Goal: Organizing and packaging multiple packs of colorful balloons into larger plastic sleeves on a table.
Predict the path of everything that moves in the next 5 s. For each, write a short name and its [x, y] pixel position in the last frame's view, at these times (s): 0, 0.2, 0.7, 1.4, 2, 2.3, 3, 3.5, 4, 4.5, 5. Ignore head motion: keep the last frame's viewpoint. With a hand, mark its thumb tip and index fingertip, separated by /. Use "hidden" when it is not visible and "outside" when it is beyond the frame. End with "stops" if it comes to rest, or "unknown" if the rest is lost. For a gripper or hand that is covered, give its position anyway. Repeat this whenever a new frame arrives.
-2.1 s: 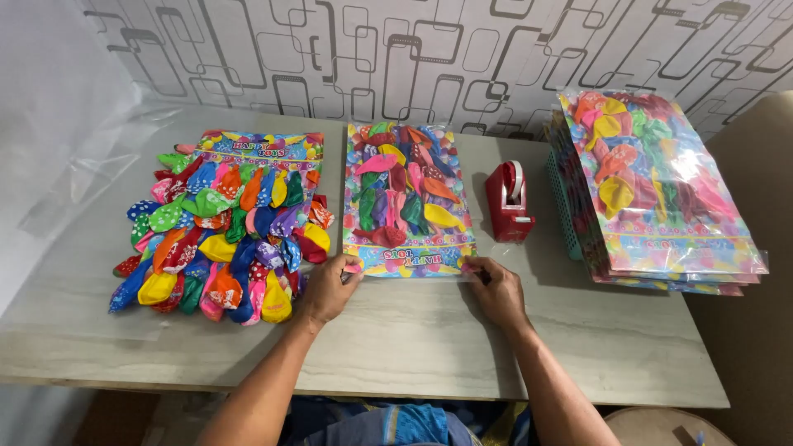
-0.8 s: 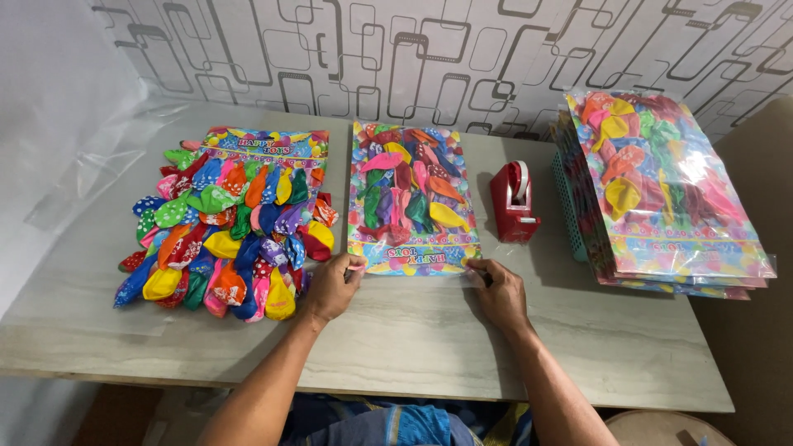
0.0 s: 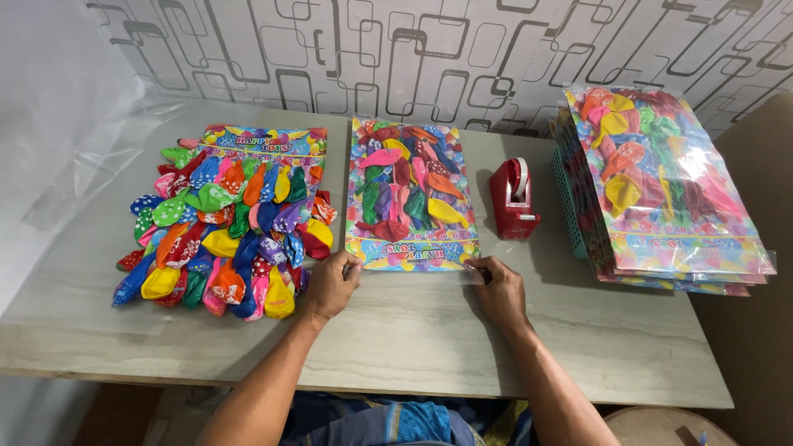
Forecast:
balloon pack in clear plastic sleeve: [410, 193] [411, 192] [410, 194] [399, 185] [385, 186] [384, 184] [361, 194] [370, 199] [390, 214] [399, 233] [409, 240]
left hand: [358, 268]/[362, 264] [358, 268]/[360, 266] [362, 268]/[360, 258] [328, 228]/[320, 207] [365, 257]/[348, 228] [377, 250]/[368, 230] [244, 200]/[281, 210] [285, 198]/[256, 183] [304, 206]/[287, 184] [348, 228]/[349, 228] [348, 228]/[349, 226]
right hand: [471, 271]/[472, 264] [471, 271]/[473, 265] [467, 276]/[470, 267] [447, 264]/[447, 267] [374, 270]/[381, 273] [382, 262]/[388, 271] [421, 244]/[418, 209] [401, 259]/[423, 267] [417, 264]/[433, 270] [442, 256]/[453, 265] [472, 248]/[471, 240]

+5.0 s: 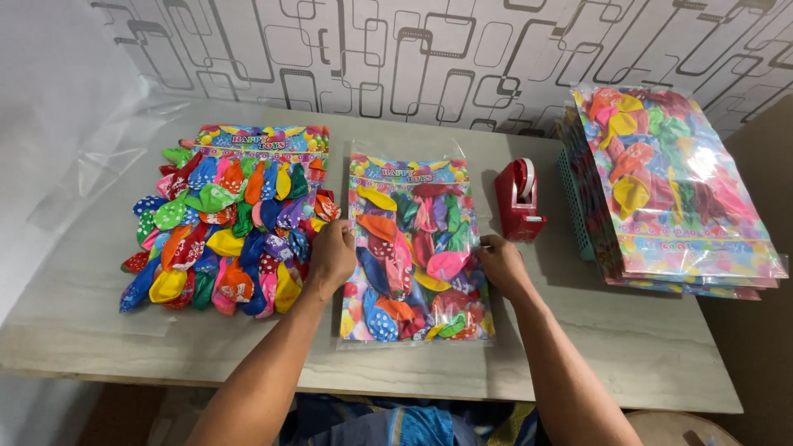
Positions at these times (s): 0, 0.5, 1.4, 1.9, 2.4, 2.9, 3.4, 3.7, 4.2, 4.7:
balloon pack in clear plastic sleeve: [413, 243] [431, 185] [450, 147] [449, 134] [441, 147] [433, 151] [433, 149] [435, 152] [439, 147] [441, 148]
left hand: [352, 231]/[352, 229] [356, 200]/[360, 200] [347, 172]/[358, 171] [350, 174]/[355, 163] [347, 180]/[352, 174] [348, 189]/[348, 188] [351, 187]/[350, 195] [348, 182]/[346, 169] [350, 189]/[355, 192] [348, 183]/[350, 186]
right hand: [477, 251]/[475, 243] [507, 214]/[505, 204] [513, 199]/[505, 199] [512, 197]/[504, 194] [509, 195]/[502, 189] [495, 204]/[494, 202] [498, 202]/[493, 200] [501, 196]/[503, 193] [499, 201]/[497, 202] [509, 196]/[502, 195]

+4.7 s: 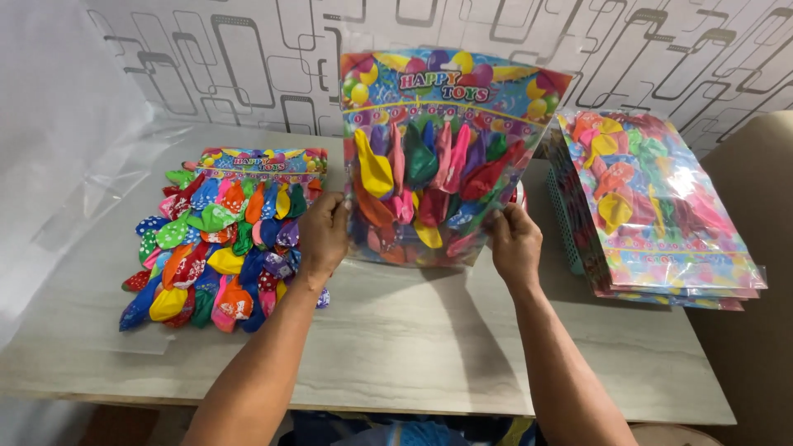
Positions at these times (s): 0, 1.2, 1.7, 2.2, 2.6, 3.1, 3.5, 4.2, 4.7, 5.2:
balloon pack in clear plastic sleeve: [435, 170] [427, 183] [412, 215] [395, 260] [406, 272] [417, 265] [415, 238] [414, 217] stops
left hand: [347, 203]/[348, 206] [351, 225]/[355, 223] [337, 208]/[341, 202] [391, 199]/[401, 197] [353, 273]/[338, 278] [358, 250]/[360, 242] [356, 250]/[361, 228] [353, 251]/[357, 230] [362, 301]/[361, 260] [364, 296]/[360, 262]
right hand: [500, 214]/[494, 214] [489, 223]/[488, 220] [469, 243]/[457, 235] [367, 349]/[355, 300] [465, 256]/[466, 236] [490, 270]/[489, 257] [479, 268]/[482, 251] [475, 278]/[480, 246] [476, 301]/[474, 259] [467, 298]/[466, 265]

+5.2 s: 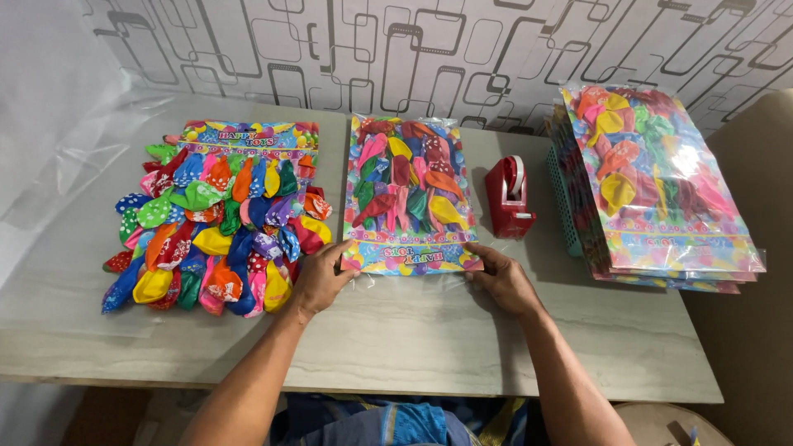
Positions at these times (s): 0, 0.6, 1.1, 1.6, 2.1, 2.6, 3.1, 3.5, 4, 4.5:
left hand: [358, 274]/[354, 240] [358, 267]/[354, 248] [356, 263]/[356, 252] [343, 267]/[353, 250] [349, 266]/[350, 267] [346, 260]/[347, 262] [346, 255]/[347, 256] [352, 258]/[349, 259] [405, 298]/[410, 289] [412, 316]/[414, 286]
right hand: [464, 278]/[463, 243] [465, 273]/[462, 250] [469, 266]/[467, 253] [480, 272]/[475, 243] [482, 264]/[483, 265] [491, 256]/[485, 259] [479, 259]/[478, 263] [480, 266]/[484, 269] [478, 264]/[484, 268] [446, 289]/[443, 279]

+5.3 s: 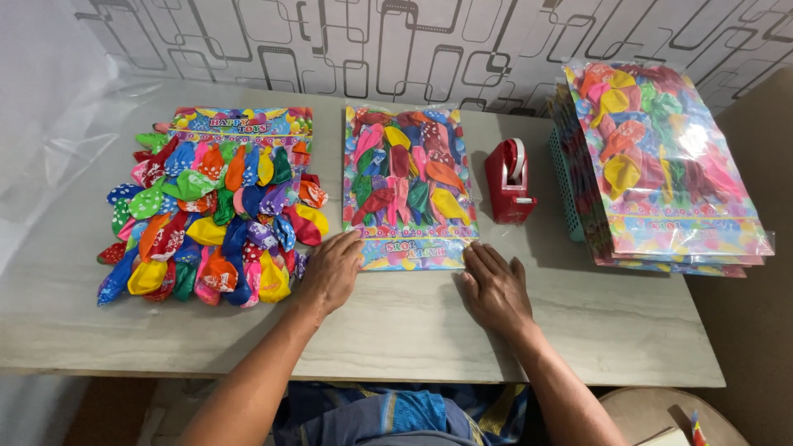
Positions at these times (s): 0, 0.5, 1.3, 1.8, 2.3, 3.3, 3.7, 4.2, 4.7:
balloon pack in clear plastic sleeve: [408, 186] [408, 187] [409, 192] [408, 246] [409, 256] [411, 257] [408, 247] [409, 240] [409, 206]
left hand: [359, 261]/[363, 242] [355, 255]/[352, 243] [387, 259]/[394, 239] [397, 257]/[389, 227] [404, 249]/[386, 236] [396, 211]/[394, 187] [397, 242]/[396, 214] [393, 236]/[399, 208] [398, 237]/[403, 213]
right hand: [462, 274]/[467, 248] [464, 257]/[467, 251] [453, 251]/[447, 231] [450, 267]/[463, 271] [427, 236]/[442, 235] [406, 226]/[414, 196] [407, 221]/[416, 193] [407, 264]/[415, 225] [405, 238]/[413, 206]

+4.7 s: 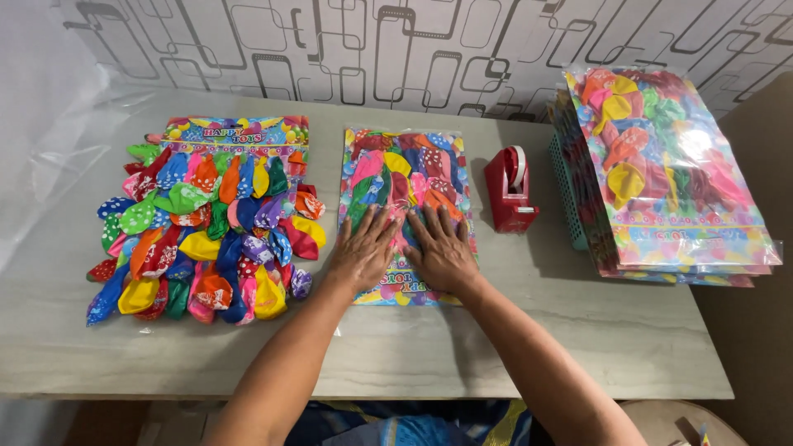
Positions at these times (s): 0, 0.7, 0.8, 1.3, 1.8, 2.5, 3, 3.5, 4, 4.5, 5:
balloon pack in clear plastic sleeve: [405, 214] [404, 192] stops
left hand: [394, 247]/[399, 221] [379, 243]/[379, 228] [371, 232]/[370, 227] [351, 244]/[356, 241] [364, 274]/[362, 265] [355, 261]/[354, 261] [345, 258]/[344, 262] [353, 252]/[359, 246] [415, 299]/[428, 277] [414, 301]/[428, 277] [362, 269]/[372, 249]
right hand: [402, 248]/[410, 214] [432, 245]/[435, 215] [453, 249]/[457, 226] [483, 248]/[477, 240] [488, 264]/[477, 250] [476, 268]/[478, 269] [482, 262]/[483, 259] [478, 264]/[484, 263] [479, 262]/[484, 256] [440, 312]/[438, 270] [462, 281]/[470, 249]

